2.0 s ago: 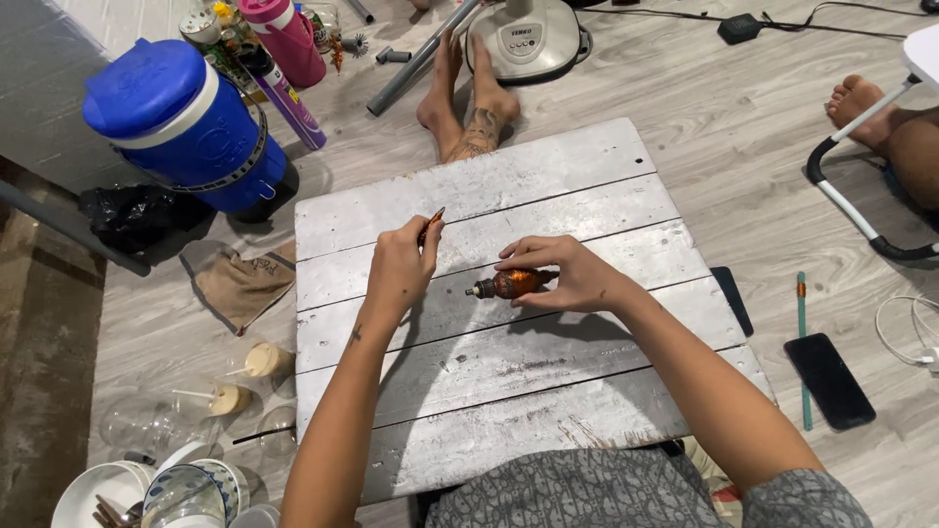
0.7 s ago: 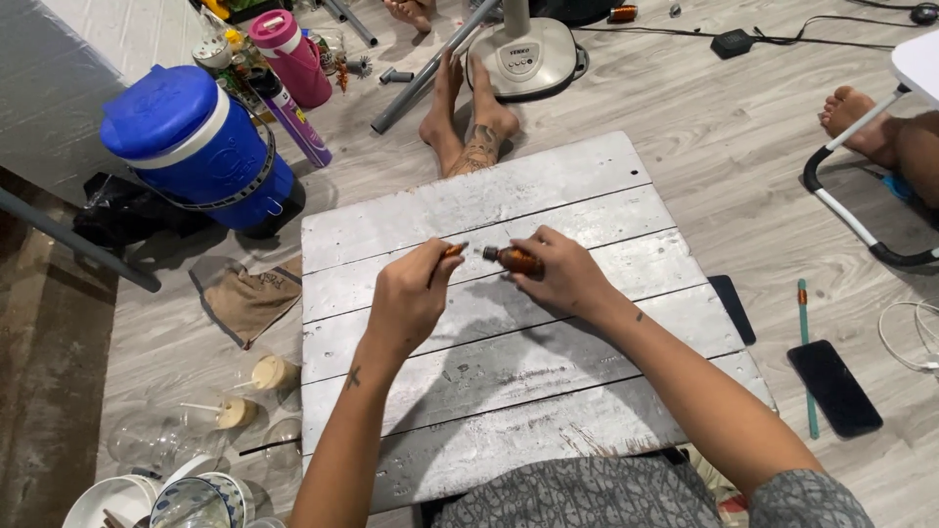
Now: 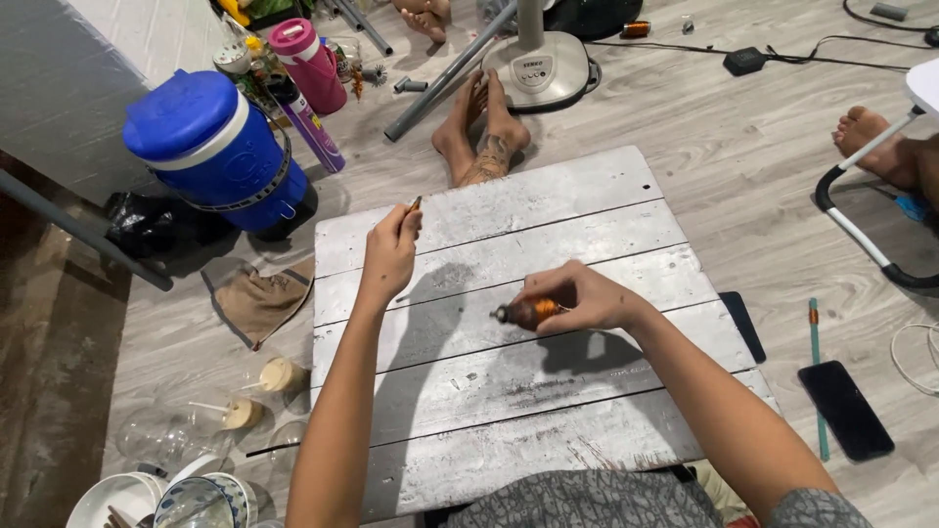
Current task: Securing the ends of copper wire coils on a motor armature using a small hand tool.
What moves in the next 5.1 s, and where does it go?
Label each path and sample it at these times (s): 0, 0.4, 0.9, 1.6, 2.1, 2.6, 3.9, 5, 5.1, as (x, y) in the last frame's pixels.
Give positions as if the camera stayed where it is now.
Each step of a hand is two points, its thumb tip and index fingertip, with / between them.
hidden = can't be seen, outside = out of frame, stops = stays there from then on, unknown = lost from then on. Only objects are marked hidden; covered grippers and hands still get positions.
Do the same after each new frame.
copper-wound motor armature: (534, 311) (539, 295) (573, 237) (551, 297) (562, 265) (569, 269) stops
thin metal tool wrapped with copper wire: (412, 208) (459, 204) (373, 232) (374, 160) (460, 270) (486, 295) (466, 294) (489, 301) (490, 295)
left hand: (418, 206)/(420, 232) (475, 203)/(470, 206) (372, 226)/(392, 250) (381, 157)/(388, 185) (473, 272)/(463, 269) (500, 297)/(488, 294) (475, 306)/(467, 288) (486, 302)/(492, 308) (485, 299)/(492, 303)
right hand: (538, 333)/(517, 308) (547, 312)/(535, 281) (569, 232)/(560, 228) (544, 313)/(539, 287) (557, 280)/(565, 250) (508, 303)/(499, 295) (504, 309)/(500, 306) (508, 311)/(508, 307) (508, 309)/(508, 305)

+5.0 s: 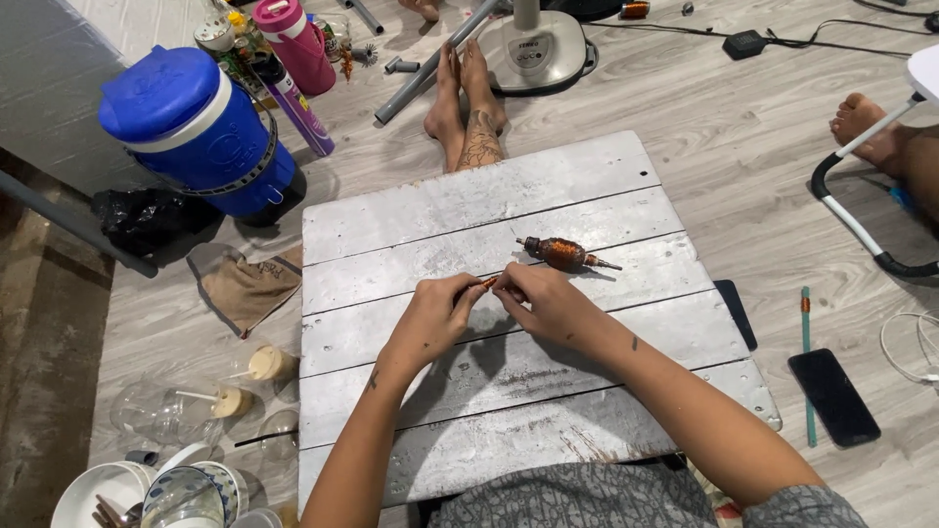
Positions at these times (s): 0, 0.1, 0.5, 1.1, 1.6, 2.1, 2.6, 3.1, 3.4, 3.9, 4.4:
right hand: (502, 295)/(502, 291) (502, 293)/(502, 289) (551, 293)/(549, 285) (791, 372)/(832, 343) (800, 380)/(851, 341) (798, 383)/(858, 361) (798, 383)/(862, 356) (881, 328)/(919, 318) (598, 285)/(602, 233) (494, 291)/(492, 293) (490, 295)/(491, 292)

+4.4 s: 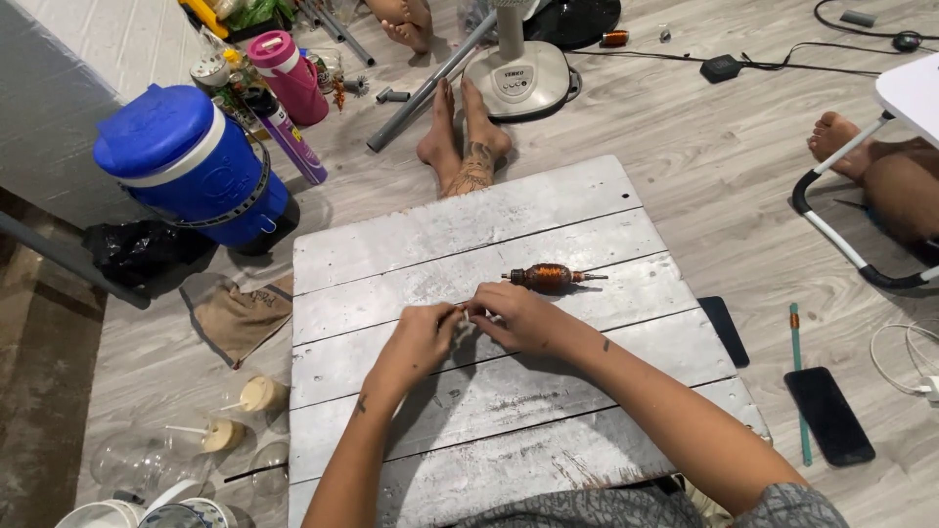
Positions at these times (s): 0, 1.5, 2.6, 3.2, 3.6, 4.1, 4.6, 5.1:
copper-wound motor armature: (547, 277) hidden (521, 310) (534, 271) (529, 305) (551, 226) (558, 230) (569, 242)
thin metal tool wrapped with copper wire: (458, 308) (458, 303) (430, 268) (385, 290) (381, 203) (383, 266) (412, 310) (382, 288)
left hand: (456, 320)/(462, 324) (465, 306)/(462, 323) (433, 269)/(434, 283) (386, 295)/(395, 315) (383, 201)/(395, 219) (388, 263)/(399, 272) (432, 303)/(435, 307) (385, 288)/(393, 295)
right hand: (475, 320)/(475, 318) (496, 299)/(494, 286) (516, 334)/(499, 298) (524, 287)/(518, 268) (517, 330)/(513, 297) (534, 229)/(544, 215) (538, 236)/(565, 202) (580, 229)/(539, 221)

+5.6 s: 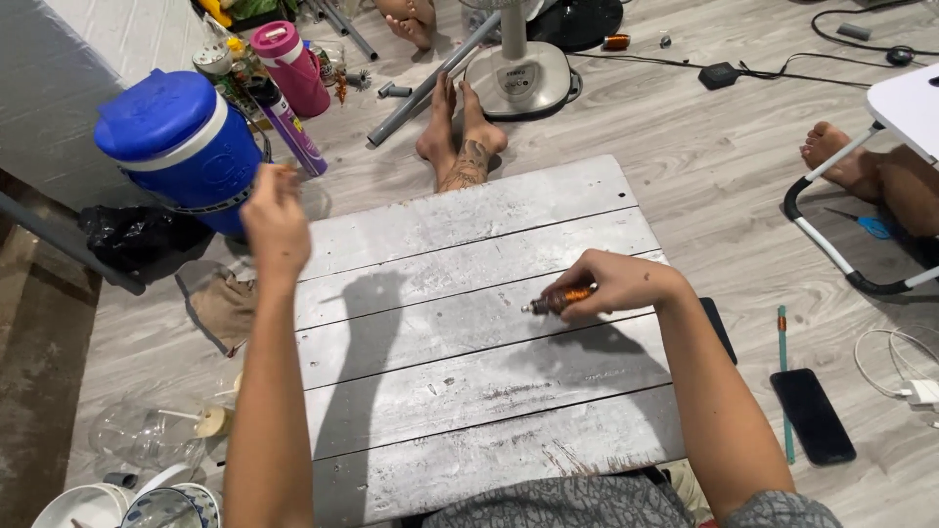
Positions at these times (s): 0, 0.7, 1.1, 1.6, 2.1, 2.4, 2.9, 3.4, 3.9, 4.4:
copper-wound motor armature: (568, 299) (551, 253) stops
thin metal tool wrapped with copper wire: (286, 175) (392, 249) (463, 303) (466, 306) (465, 295) (462, 289) (470, 306) (494, 345) (469, 325) (447, 287)
left hand: (284, 180)/(297, 177) (402, 250)/(403, 251) (483, 301)/(477, 298) (475, 310)/(472, 310) (467, 301)/(471, 308) (465, 299)/(467, 291) (478, 314)/(480, 317) (488, 346)/(493, 355) (471, 329)/(476, 342) (446, 289)/(453, 306)
right hand: (566, 319)/(552, 303) (541, 271)/(550, 237) (504, 285)/(482, 285) (490, 308)/(491, 318) (486, 306)/(483, 301) (489, 296)/(486, 298) (489, 311)/(489, 310) (494, 304)/(495, 304) (485, 310)/(486, 312) (483, 306)/(484, 307)

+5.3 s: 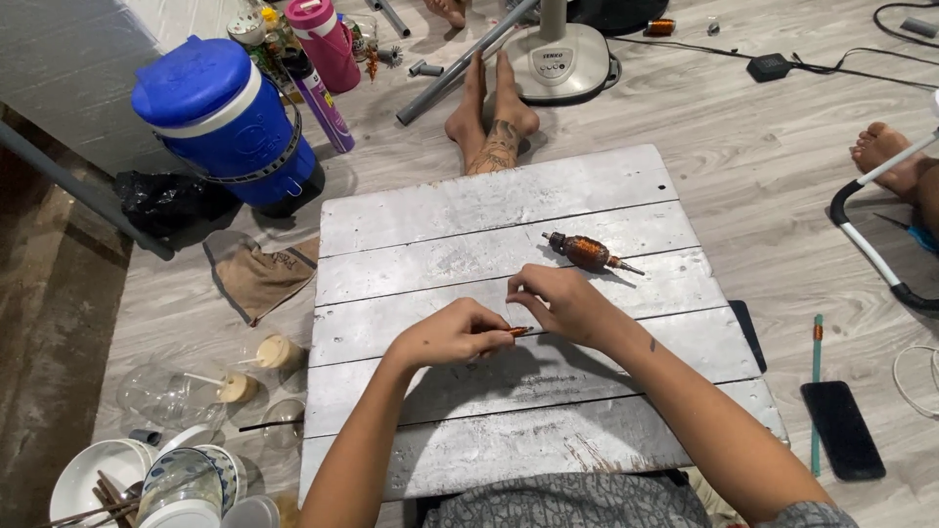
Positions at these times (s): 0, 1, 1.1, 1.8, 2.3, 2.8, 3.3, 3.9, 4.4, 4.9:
thin metal tool wrapped with copper wire: (509, 333) (489, 274) (495, 296) (496, 281) (470, 277) (475, 272) (474, 268) (478, 267) (479, 275) (477, 267)
left hand: (506, 338)/(509, 352) (487, 285)/(497, 297) (495, 302)/(500, 318) (494, 288)/(499, 306) (448, 251)/(464, 258) (461, 254)/(482, 262) (458, 252)/(477, 251) (460, 251)/(480, 253) (470, 258)/(486, 263) (462, 253)/(483, 256)
right hand: (511, 292)/(515, 291) (514, 293)/(516, 293) (514, 296)/(516, 296) (515, 283)/(512, 284) (498, 303)/(477, 329) (501, 315)/(487, 321) (494, 307)/(490, 301) (498, 303)/(486, 291) (505, 309)/(487, 305) (498, 295)/(483, 291)

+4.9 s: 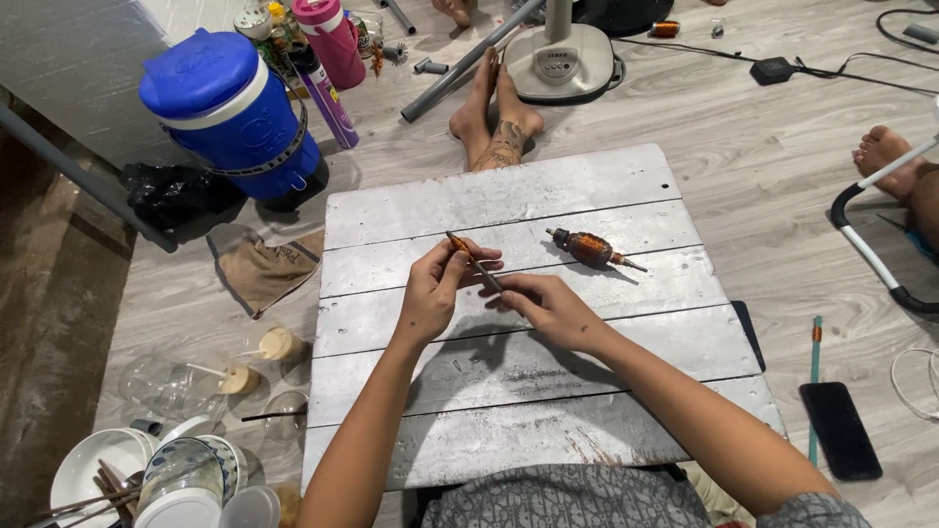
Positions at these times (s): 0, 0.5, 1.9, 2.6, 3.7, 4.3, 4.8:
left hand: (463, 249)/(483, 253) (473, 254)/(492, 259) (479, 256)/(498, 262) (480, 259)/(499, 261) (486, 261)/(502, 261) (482, 257)/(494, 259) (480, 256)/(490, 258)
right hand: (498, 292)/(483, 288) (491, 312)/(487, 302) (495, 312)/(488, 308) (495, 309)/(493, 301) (497, 306)/(488, 305) (503, 298)/(491, 292) (497, 304)/(498, 286)

